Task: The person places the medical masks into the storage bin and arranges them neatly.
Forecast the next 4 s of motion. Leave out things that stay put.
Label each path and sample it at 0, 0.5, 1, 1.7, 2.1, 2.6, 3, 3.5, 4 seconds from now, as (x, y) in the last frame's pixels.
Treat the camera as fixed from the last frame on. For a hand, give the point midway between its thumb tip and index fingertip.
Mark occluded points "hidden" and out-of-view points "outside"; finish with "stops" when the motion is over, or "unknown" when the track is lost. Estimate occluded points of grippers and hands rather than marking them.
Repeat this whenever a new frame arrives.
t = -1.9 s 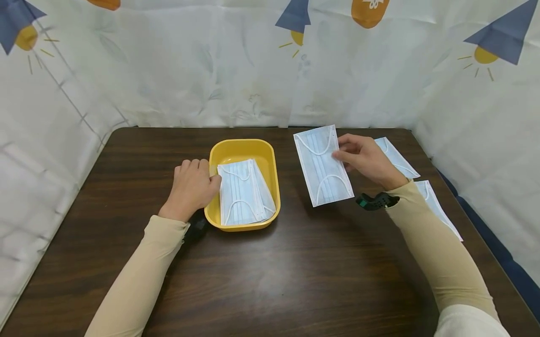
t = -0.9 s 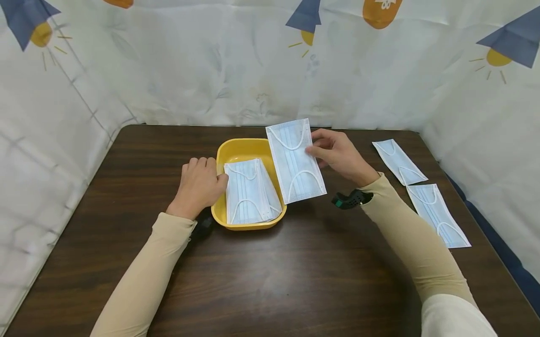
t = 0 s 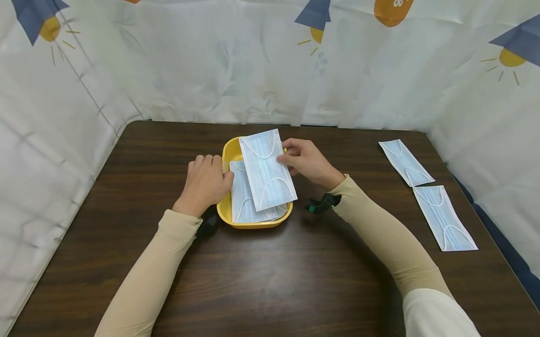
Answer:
light blue medical mask: (267, 169) (257, 174) (253, 180) (253, 183) (252, 184) (252, 187) (250, 187) (255, 188) (255, 188)
right hand: (268, 155) (258, 159) (253, 165) (252, 168) (251, 168) (251, 159) (257, 153) (267, 150) (286, 145)

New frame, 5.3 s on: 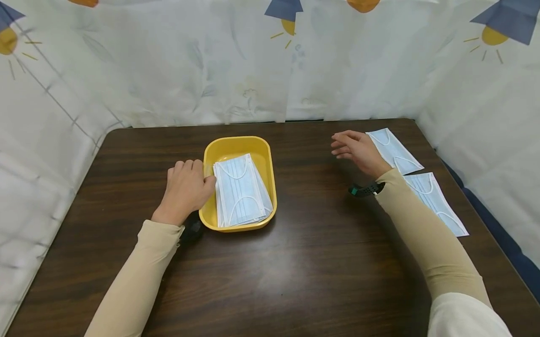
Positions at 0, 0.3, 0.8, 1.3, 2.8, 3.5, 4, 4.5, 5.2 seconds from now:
right hand: (327, 135) (341, 132) (365, 129) (387, 128) (401, 150) (401, 151) (400, 151) (405, 149) (399, 147)

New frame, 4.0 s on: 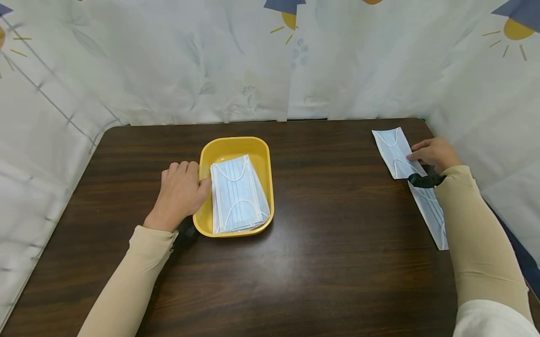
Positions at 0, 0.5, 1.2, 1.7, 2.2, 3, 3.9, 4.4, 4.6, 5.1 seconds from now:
light blue medical mask: (398, 153) (404, 153) (400, 156) (397, 156) (394, 156) (382, 159) (356, 169) (342, 170) (336, 171) (318, 171)
right hand: (408, 153) (413, 151) (407, 150) (404, 149) (400, 147) (388, 147) (367, 152) (355, 151) (351, 150) (337, 147)

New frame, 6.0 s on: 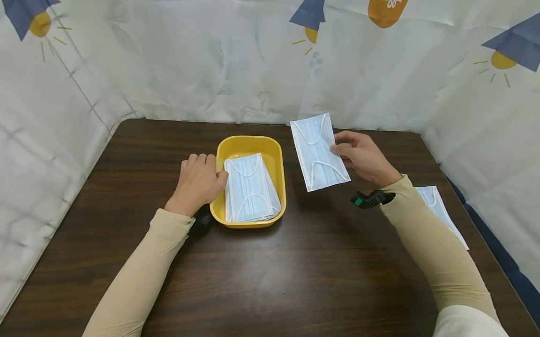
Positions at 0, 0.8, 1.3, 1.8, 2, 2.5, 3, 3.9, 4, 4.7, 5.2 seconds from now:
light blue medical mask: (319, 152) (291, 163) (272, 168) (257, 173) (252, 174) (246, 179) (247, 183) (254, 182) stops
right hand: (323, 144) (294, 155) (276, 161) (260, 164) (255, 164) (246, 168) (252, 159) (281, 153) (284, 153) (317, 153) (347, 154)

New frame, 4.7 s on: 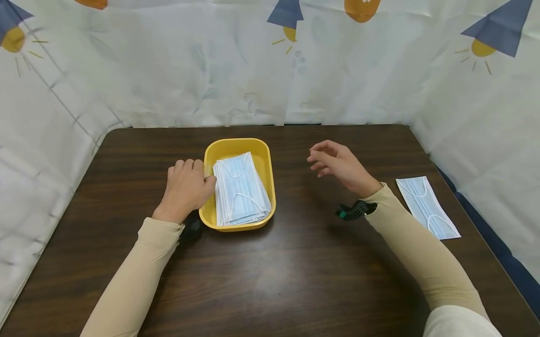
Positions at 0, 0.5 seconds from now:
right hand: (304, 152) (334, 151)

